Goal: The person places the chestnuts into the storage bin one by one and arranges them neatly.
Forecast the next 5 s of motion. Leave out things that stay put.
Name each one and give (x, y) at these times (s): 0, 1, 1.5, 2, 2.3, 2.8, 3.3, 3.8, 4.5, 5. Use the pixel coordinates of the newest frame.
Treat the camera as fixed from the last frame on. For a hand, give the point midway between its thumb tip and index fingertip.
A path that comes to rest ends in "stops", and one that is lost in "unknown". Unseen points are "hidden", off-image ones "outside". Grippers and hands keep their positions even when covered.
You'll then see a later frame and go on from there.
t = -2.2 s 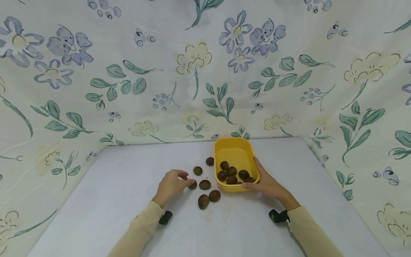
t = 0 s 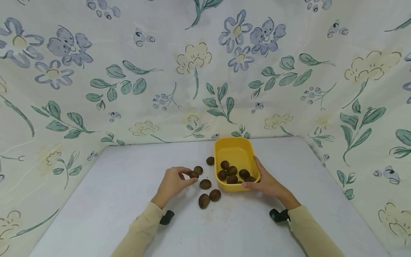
round brown chestnut: (194, 176) (220, 171) (225, 172) (227, 170) (225, 162) (222, 153) (224, 153) (224, 155) (224, 159) (224, 160)
left hand: (185, 175) (209, 171) (220, 171) (217, 169) (214, 161) (211, 153) (213, 152) (214, 154) (214, 159) (214, 159)

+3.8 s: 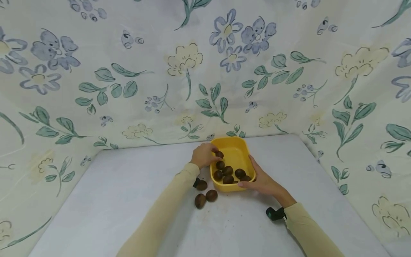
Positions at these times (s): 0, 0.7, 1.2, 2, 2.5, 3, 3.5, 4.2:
left hand: (210, 155) (209, 160) (209, 160) (187, 147) (179, 157) (182, 169) (183, 171) (185, 172)

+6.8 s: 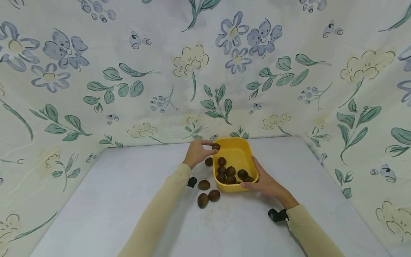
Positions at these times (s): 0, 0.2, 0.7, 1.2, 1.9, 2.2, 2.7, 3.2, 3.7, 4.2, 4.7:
round brown chestnut: (216, 147) (217, 148) (219, 149) (220, 152) (219, 153) (219, 154) (221, 157) stops
left hand: (206, 147) (207, 147) (209, 149) (211, 153) (210, 154) (210, 155) (210, 158) (211, 156) (204, 144) (190, 152) (185, 168)

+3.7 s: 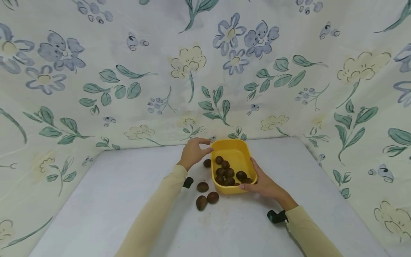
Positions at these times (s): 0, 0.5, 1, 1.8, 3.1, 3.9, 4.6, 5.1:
oval brown chestnut: (203, 187) (203, 187) (203, 187) (203, 187) (198, 177) (202, 156) (214, 151) (218, 156)
left hand: (202, 146) (188, 153) (183, 170) (191, 185) (187, 177) (192, 156) (204, 151) (208, 155)

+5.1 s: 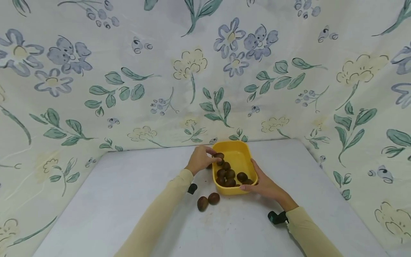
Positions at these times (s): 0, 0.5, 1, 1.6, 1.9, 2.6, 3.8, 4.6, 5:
oval brown chestnut: (219, 156) (220, 162) (219, 165) (220, 168) stops
left hand: (209, 156) (210, 163) (210, 165) (211, 167) (211, 168) (207, 157) (188, 189) (193, 202) (193, 202)

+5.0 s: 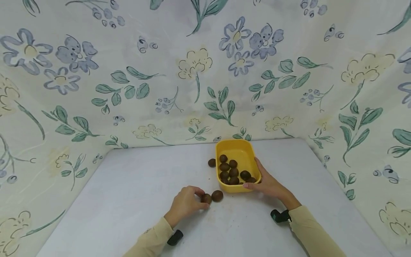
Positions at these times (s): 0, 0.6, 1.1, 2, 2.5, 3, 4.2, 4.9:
large brown chestnut: (206, 199) (201, 192) (205, 182) (231, 165) (237, 164) (242, 173) (243, 175) (243, 176)
left hand: (197, 200) (192, 191) (196, 181) (219, 164) (227, 164) (232, 172) (233, 174) (230, 163)

